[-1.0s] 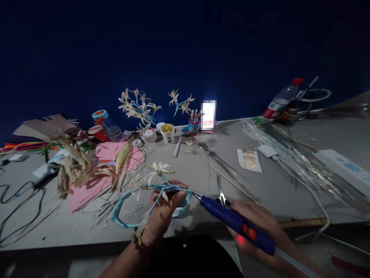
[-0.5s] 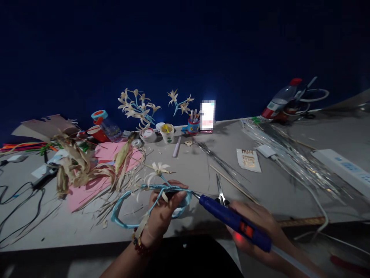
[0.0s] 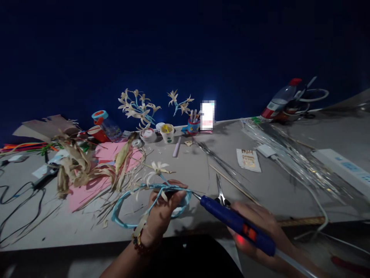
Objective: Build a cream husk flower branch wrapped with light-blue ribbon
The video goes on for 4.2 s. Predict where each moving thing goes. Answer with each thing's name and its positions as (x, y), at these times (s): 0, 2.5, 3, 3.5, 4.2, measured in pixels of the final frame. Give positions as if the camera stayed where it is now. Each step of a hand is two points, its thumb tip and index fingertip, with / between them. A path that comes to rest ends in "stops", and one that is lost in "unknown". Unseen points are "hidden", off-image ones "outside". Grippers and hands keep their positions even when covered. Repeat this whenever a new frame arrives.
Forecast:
blue hot glue gun: (238, 222) (261, 182) stops
husk flower branch with blue stem: (163, 185) (171, 190) (166, 195) (165, 200) (169, 198)
right hand: (234, 228)/(228, 216) (206, 210)/(197, 208) (202, 220)/(192, 220) (202, 220)/(193, 220) (211, 216)/(204, 217)

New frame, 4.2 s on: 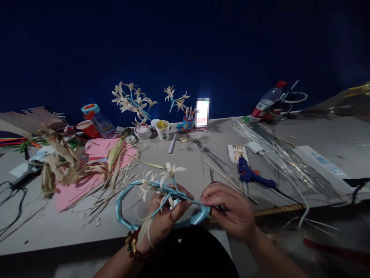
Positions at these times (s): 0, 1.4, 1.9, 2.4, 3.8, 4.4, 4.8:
husk flower branch with blue stem: (167, 191) hidden hidden (147, 174) (163, 178) stops
light-blue ribbon length: (120, 205) (192, 204) (203, 224) (178, 193) (174, 243) (184, 228) (180, 221)
right hand: (208, 206)/(203, 207) (212, 203)/(211, 205) (202, 197)/(205, 189) (198, 190)/(200, 196) unknown

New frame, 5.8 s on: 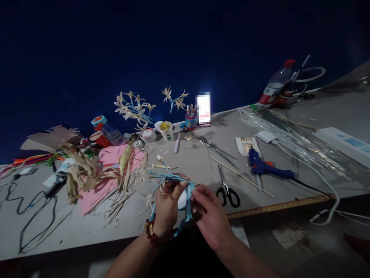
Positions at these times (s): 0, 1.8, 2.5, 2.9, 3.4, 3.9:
husk flower branch with blue stem: (167, 177) (181, 162) (175, 146) (151, 159) (166, 171) (168, 170)
light-blue ribbon length: (187, 212) (151, 201) (161, 211) (169, 218) (180, 217) (182, 212)
left hand: (185, 181)/(185, 180) (189, 172)/(188, 180) (186, 157)/(185, 164) (173, 166)/(169, 169) (180, 177)/(177, 178) (181, 175)/(178, 175)
right hand: (193, 191)/(195, 195) (181, 201)/(171, 184) (158, 222)/(149, 206) unknown

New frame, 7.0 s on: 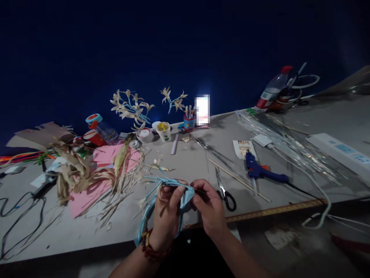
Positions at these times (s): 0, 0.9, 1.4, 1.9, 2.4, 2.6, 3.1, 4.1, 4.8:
husk flower branch with blue stem: (164, 182) (164, 184) (165, 172) (171, 171) (170, 169) (170, 170) (182, 176) (202, 181) (193, 187)
black-handled scissors: (222, 189) (222, 189) (220, 190) (229, 203) (234, 208) (238, 212) (250, 228) (224, 197) (214, 183)
light-blue ribbon length: (180, 216) (180, 215) (171, 224) (171, 223) (171, 223) (171, 222) (172, 225) (155, 209) (147, 215)
left hand: (182, 185)/(181, 184) (182, 185)/(183, 186) (181, 180)/(174, 181) (187, 182)/(181, 182) (188, 180)/(183, 182) (185, 179)/(180, 182) (201, 191)/(198, 193) (220, 204)/(210, 205) (211, 208)/(205, 209)
right hand: (191, 192)/(192, 192) (191, 192)/(191, 193) (218, 199)/(222, 198) (239, 211)/(241, 212) (248, 212)/(243, 210) (249, 219)/(245, 212) (246, 244)/(240, 242) (215, 200)/(223, 193) (216, 196)/(219, 193)

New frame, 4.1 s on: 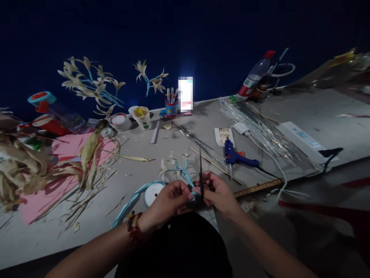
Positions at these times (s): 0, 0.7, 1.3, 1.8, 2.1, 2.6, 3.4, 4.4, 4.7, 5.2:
husk flower branch with blue stem: (181, 171) (172, 177) (173, 177) (172, 180) (171, 181) (161, 178) (157, 175) stops
black-handled scissors: (202, 185) (193, 172) (230, 233) (210, 229) (199, 223) (187, 217) (181, 218) stops
light-blue ribbon length: (127, 206) (120, 212) (125, 206) (121, 210) (120, 212) (118, 206) stops
left hand: (197, 193)/(188, 194) (188, 197)/(183, 197) (188, 196)/(184, 200) (185, 201)/(181, 204) (181, 203)/(177, 206) (173, 200)/(168, 202) (170, 199)/(165, 199) (170, 199)/(166, 200) (171, 200)/(165, 201) (170, 202)/(166, 203)
right hand: (193, 189)/(201, 181) (194, 184)/(198, 180) (238, 232)/(230, 231) (214, 239)/(218, 245) (200, 229)/(204, 235) (184, 224)/(192, 225) (178, 220)/(190, 226) stops

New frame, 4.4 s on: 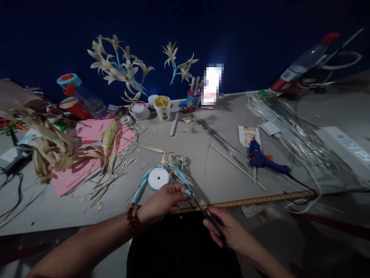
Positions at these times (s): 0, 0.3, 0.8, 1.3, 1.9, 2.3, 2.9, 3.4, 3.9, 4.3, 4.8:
husk flower branch with blue stem: (178, 170) (178, 170) (178, 170) (178, 171) (178, 172) (179, 172) (173, 175) (179, 168) (179, 161) (191, 171) (186, 174)
black-handled scissors: (205, 215) (204, 215) (205, 216) (203, 217) (201, 215) (201, 216) (203, 212) (204, 217) (209, 216) (212, 176) (211, 171)
light-blue ribbon length: (138, 192) (138, 191) (138, 192) (138, 192) (137, 192) (138, 191) (134, 223) (110, 176) stops
left hand: (192, 196)/(185, 195) (193, 197)/(185, 197) (191, 199)/(186, 199) (192, 200)/(186, 200) (192, 201)/(186, 203) (192, 200)/(186, 203) (149, 179)/(153, 183) (177, 198)/(186, 195) (195, 187)/(192, 190) (188, 177)/(199, 173) (191, 179)/(193, 179)
right hand: (199, 219)/(210, 224) (197, 219)/(210, 225) (199, 217)/(210, 224) (193, 222)/(207, 225) (191, 222)/(206, 224) (190, 220)/(205, 223) (202, 225)/(208, 229) (198, 227)/(207, 227) (208, 229)/(221, 228) (224, 184)/(227, 178) (224, 181)/(220, 175)

